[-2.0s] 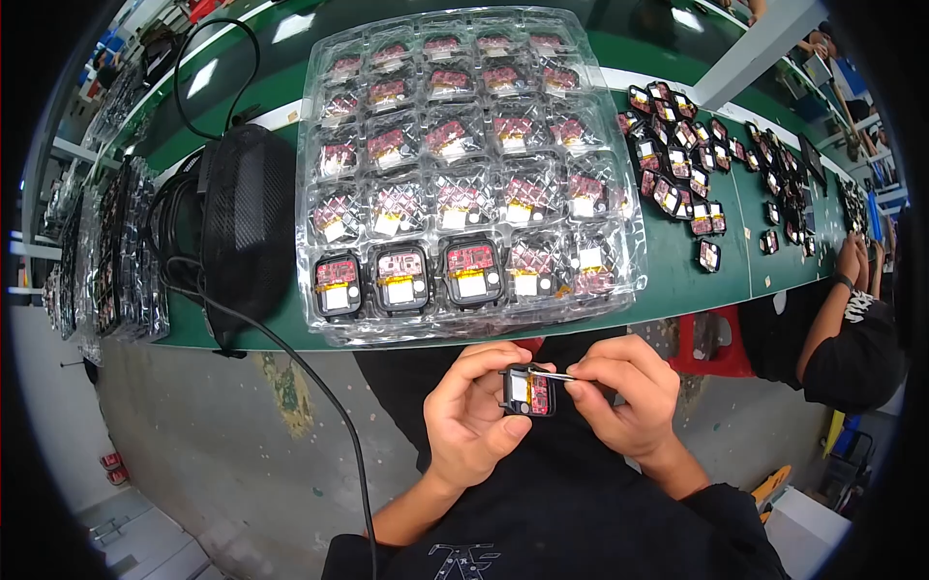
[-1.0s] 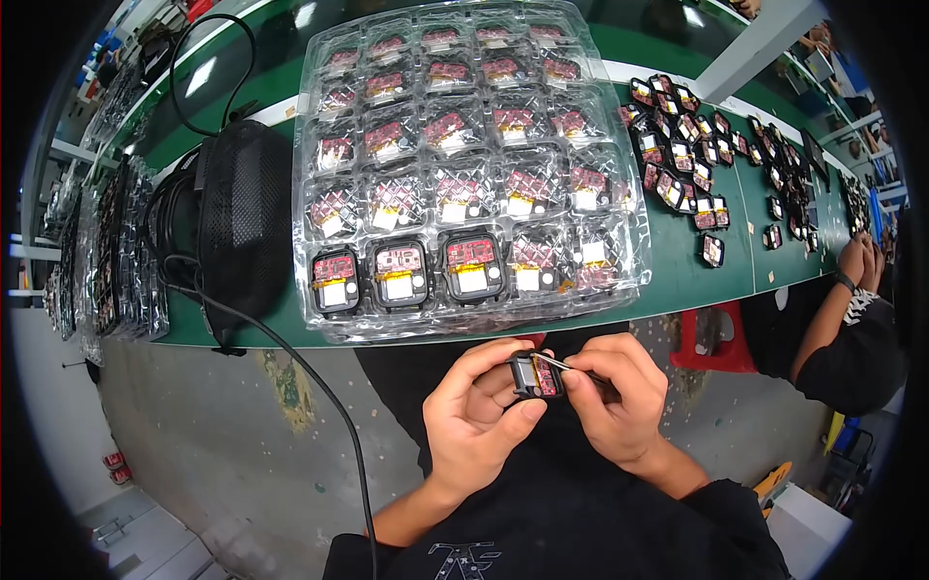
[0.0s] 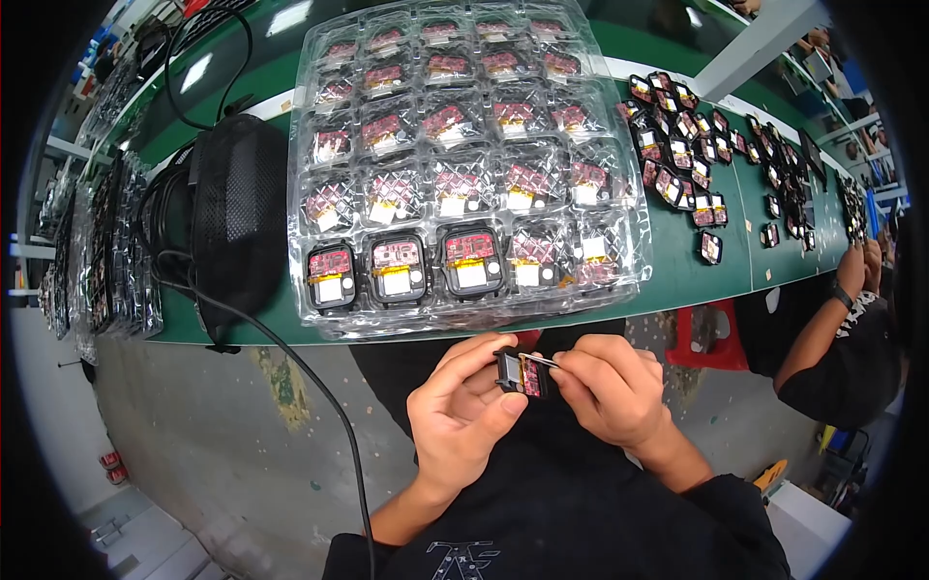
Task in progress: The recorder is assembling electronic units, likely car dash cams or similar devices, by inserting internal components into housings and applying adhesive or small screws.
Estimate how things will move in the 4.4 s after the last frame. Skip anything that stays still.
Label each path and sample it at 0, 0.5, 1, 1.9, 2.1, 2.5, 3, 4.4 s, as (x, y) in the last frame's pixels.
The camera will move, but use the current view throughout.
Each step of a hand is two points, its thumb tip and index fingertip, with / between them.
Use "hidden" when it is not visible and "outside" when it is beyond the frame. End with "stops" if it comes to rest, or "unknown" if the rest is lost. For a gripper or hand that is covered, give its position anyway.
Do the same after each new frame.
metal tweezers: (549, 362) (544, 363) (575, 390) (548, 376) stops
black housing with red circuit board: (523, 373) (518, 374) (517, 405) (520, 399) (526, 397) stops
left hand: (522, 401)/(502, 338) (517, 402)/(503, 340) (522, 439)/(502, 365) (523, 438)/(501, 355) (528, 434)/(507, 355) (524, 424)/(506, 350) (521, 420)/(511, 351) (532, 421)/(514, 352)
right hand: (554, 368)/(563, 355) (551, 375)/(558, 359) (562, 399)/(567, 374) (555, 386)/(556, 362) (557, 379)/(560, 365) (556, 375)/(559, 362) (560, 375)/(560, 362) (565, 380)/(559, 369)

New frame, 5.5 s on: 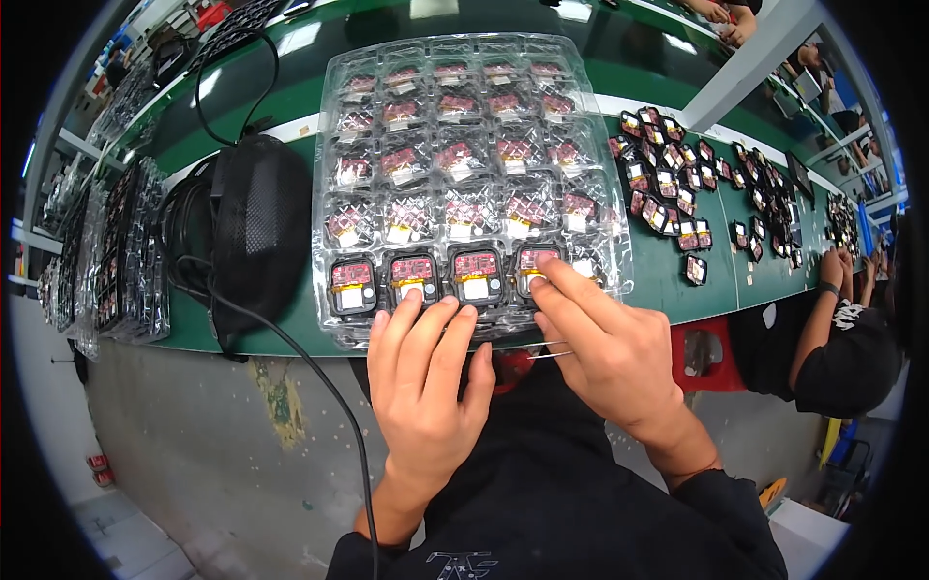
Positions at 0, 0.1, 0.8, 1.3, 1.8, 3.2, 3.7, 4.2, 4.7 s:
metal tweezers: (552, 349) (554, 351) (553, 358) (679, 366) hidden (558, 383) (554, 378) (545, 379) (612, 458)
black housing with red circuit board: (694, 270) (694, 270) (694, 270) (694, 270) (692, 291) (542, 400) (543, 395) (533, 395) (560, 396)
left hand: (473, 349)/(469, 312) (473, 348)/(469, 310) (462, 349)/(463, 313) (448, 360)/(450, 322) (512, 422)/(527, 419) (547, 434)/(538, 360) (547, 428)/(533, 356) (543, 424)/(527, 357) (575, 414)/(555, 385)
right hand: (550, 319)/(544, 290) (549, 322)/(546, 286) (549, 334)/(543, 284) (631, 314)/(648, 291) (676, 295)/(697, 279) (577, 391)/(574, 376) (569, 386)/(572, 373) (569, 389)/(562, 373) (563, 419)/(580, 389)

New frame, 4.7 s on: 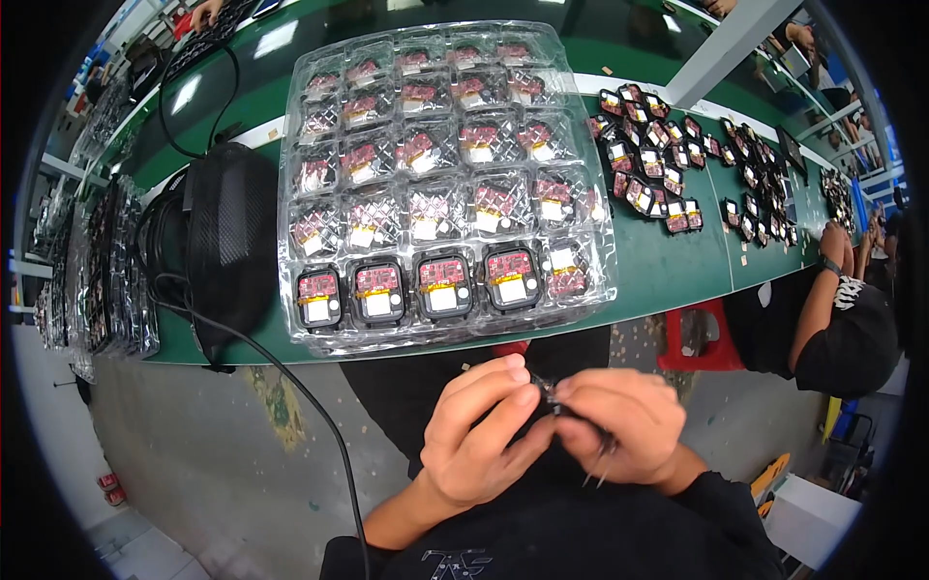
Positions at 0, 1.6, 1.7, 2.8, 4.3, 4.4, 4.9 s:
metal tweezers: (599, 461) (574, 363) (571, 363) hidden (547, 388) (533, 372) (533, 373)
black housing with red circuit board: (543, 397) (571, 265) (570, 265) (573, 256) stops
black housing with red circuit board: (592, 207) (592, 207) (592, 207) (603, 216) (512, 398) stops
left hand: (560, 414)/(534, 388) (475, 338)/(487, 315) (475, 338)/(488, 314) (505, 403)/(516, 402) (515, 434)/(509, 353) (511, 424)/(498, 349) (517, 425)/(508, 353)
right hand: (547, 420)/(563, 391) (565, 345)/(564, 286) (564, 344)/(564, 286) (604, 251)/(603, 228) (564, 403)/(552, 370) (566, 389)/(547, 363) (563, 383)/(549, 361)

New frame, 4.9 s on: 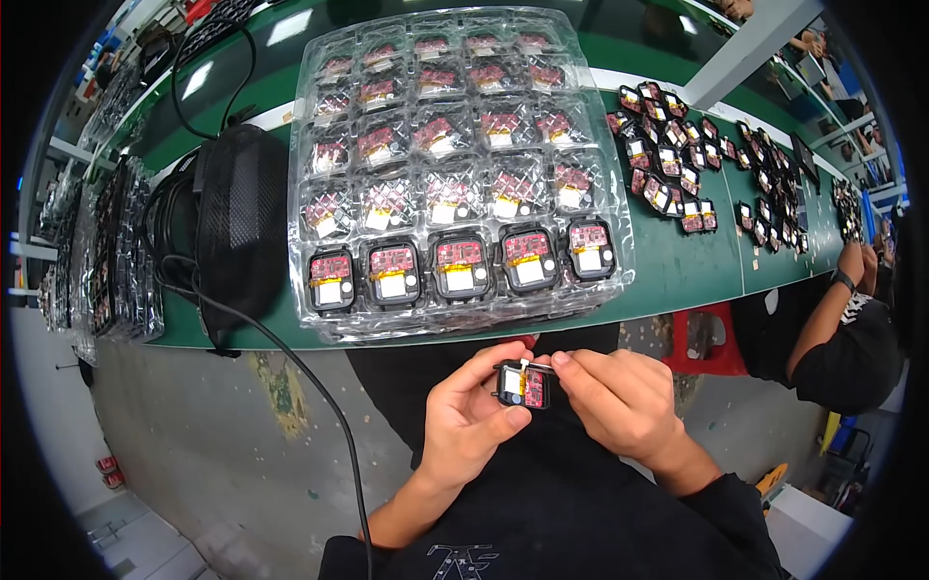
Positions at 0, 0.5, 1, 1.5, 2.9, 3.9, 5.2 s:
black housing with red circuit board: (523, 386) (523, 391) (529, 386) hidden (530, 383) (344, 308) (328, 202)
black housing with red circuit board: (656, 194) (656, 194) (656, 194) (656, 194) (656, 194) (657, 194) (638, 235)
right hand: (574, 378)/(562, 354) (570, 378)/(556, 361) (564, 379)/(552, 361) (570, 374)/(562, 357) (570, 374)/(557, 357) (639, 222)/(661, 193) (629, 251)/(643, 230)

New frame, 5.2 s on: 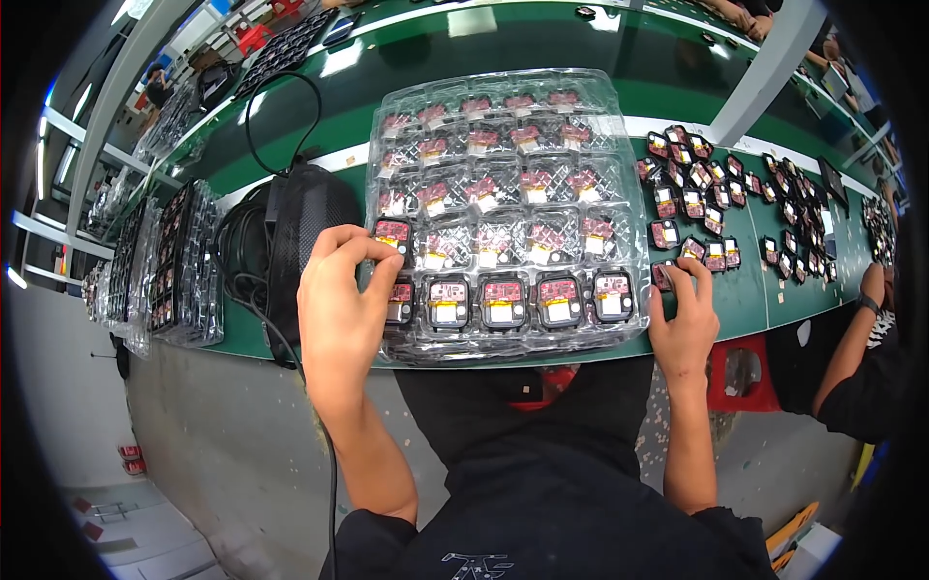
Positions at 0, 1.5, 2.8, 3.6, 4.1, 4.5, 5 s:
metal tweezers: hidden hidden hidden (592, 459) (573, 408) (560, 401) (557, 402)
black housing with red circuit board: (663, 275) (663, 286) (676, 304) (554, 431) (536, 407) stops
left hand: (389, 263)/(379, 253) (482, 311)/(400, 239) (367, 284)/(343, 231) (521, 441)/(567, 401) (543, 444)/(517, 381) (554, 448)/(524, 386) (550, 441)/(520, 383)
right hand: (656, 290)/(669, 270) (647, 305)/(662, 282) (666, 317)/(685, 287) (555, 467)/(553, 417) (570, 421)/(571, 386) (569, 413)/(576, 392) (567, 413)/(572, 393)

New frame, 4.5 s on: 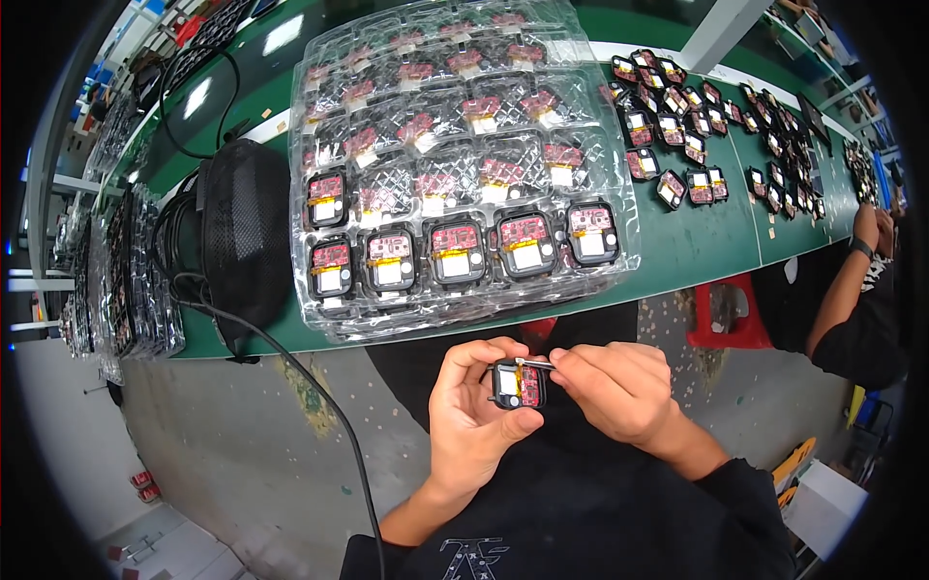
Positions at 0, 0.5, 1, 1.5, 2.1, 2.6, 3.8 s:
black housing with red circuit board: (518, 384) (514, 383) (515, 384) (521, 385) (518, 381) (517, 380) (419, 329)
left hand: (541, 424)/(498, 352) (535, 415)/(492, 349) (538, 421)/(496, 350) (542, 423)/(499, 351) (534, 413)/(502, 345) (541, 414)/(498, 346) (500, 371)/(368, 307)
right hand: (554, 376)/(560, 353) (551, 376)/(555, 355) (551, 377)/(556, 360) (554, 371)/(560, 355) (562, 370)/(563, 353) (556, 377)/(555, 360) (643, 307)/(656, 289)

